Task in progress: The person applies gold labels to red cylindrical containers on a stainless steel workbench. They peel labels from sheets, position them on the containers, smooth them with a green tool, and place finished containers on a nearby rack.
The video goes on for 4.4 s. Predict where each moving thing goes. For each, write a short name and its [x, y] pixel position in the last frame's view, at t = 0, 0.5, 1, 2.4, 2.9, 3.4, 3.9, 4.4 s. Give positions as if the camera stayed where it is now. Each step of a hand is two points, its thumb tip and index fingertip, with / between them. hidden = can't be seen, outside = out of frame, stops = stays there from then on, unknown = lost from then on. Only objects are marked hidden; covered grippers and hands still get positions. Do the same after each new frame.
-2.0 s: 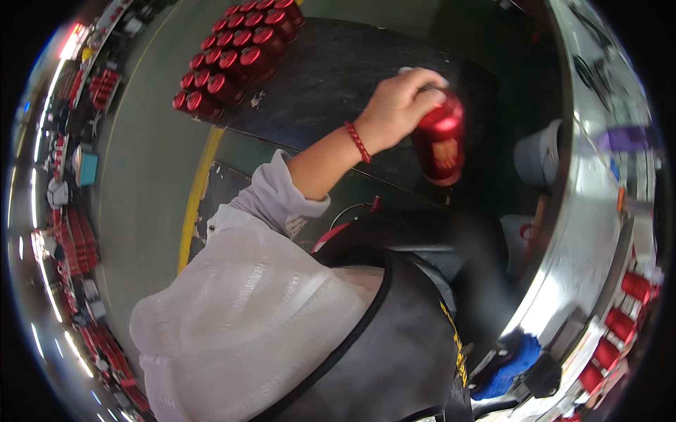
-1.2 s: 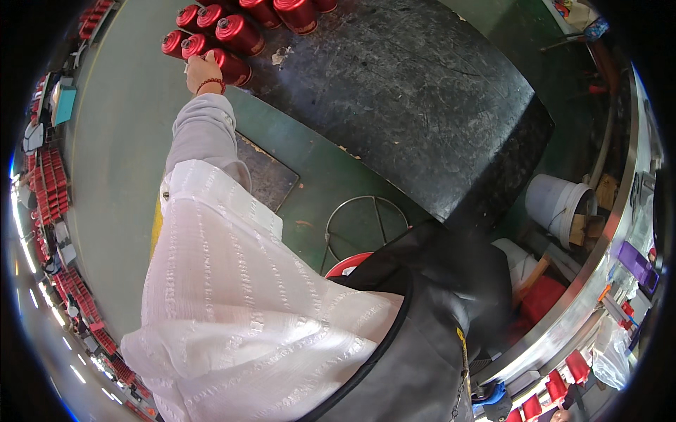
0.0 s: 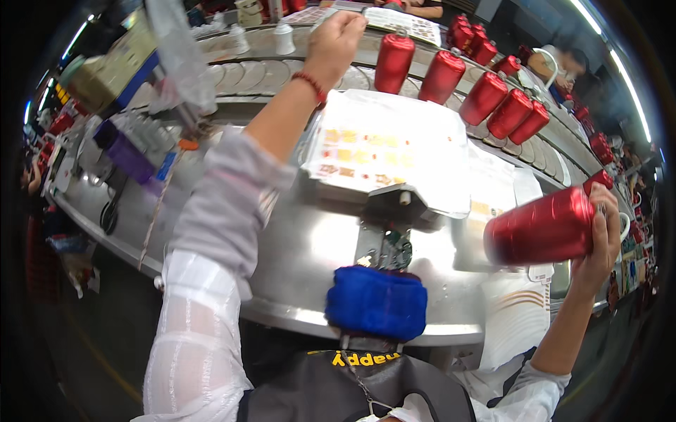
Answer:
red metallic bottle: [541, 229] [533, 251] [405, 214] [380, 251] [372, 247] stops
red metallic bottle: [394, 63] [382, 55] [198, 168] [247, 181] stops
left hand: [356, 22]/[354, 21] [363, 14]/[357, 13] [175, 113]/[174, 111] [344, 154]/[361, 179] [366, 305]/[357, 251] [362, 312]/[338, 252] [368, 308]/[338, 245] [376, 310]/[338, 242]
right hand: [598, 210]/[592, 195] [588, 246]/[578, 229] [480, 159]/[460, 134] [381, 306]/[415, 253] [446, 180]/[435, 160] [433, 119]/[433, 116] [440, 101]/[445, 100] [420, 114]/[433, 115]

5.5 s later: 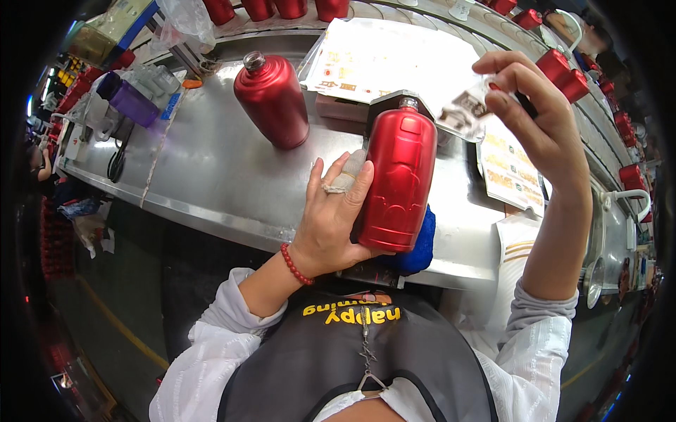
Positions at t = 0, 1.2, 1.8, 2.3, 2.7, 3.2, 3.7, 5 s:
gold character label: [468, 110] [404, 164] stops
left hand: [391, 245]/[371, 160] [385, 162]/[376, 124] [397, 174]/[374, 127] [403, 182]/[374, 128] [396, 176]/[374, 128] [396, 129]/[386, 111] [403, 121]/[392, 115] [406, 124]/[409, 119]
right hand: [484, 97]/[492, 98] [413, 134]/[425, 130] [414, 135]/[422, 128] [420, 126]/[423, 113] [420, 178]/[437, 132] [410, 185]/[440, 135] stops

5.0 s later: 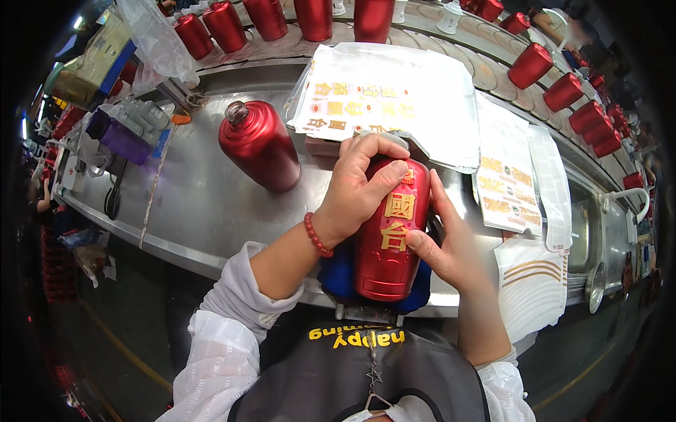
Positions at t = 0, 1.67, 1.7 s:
green smoothing tool: hidden [409, 252] [420, 237]
left hand: [398, 168]/[401, 160] [359, 249]/[366, 204] [370, 253]/[376, 204]
right hand: [403, 236]/[434, 173] [408, 240]/[411, 228] [419, 219]/[422, 212]

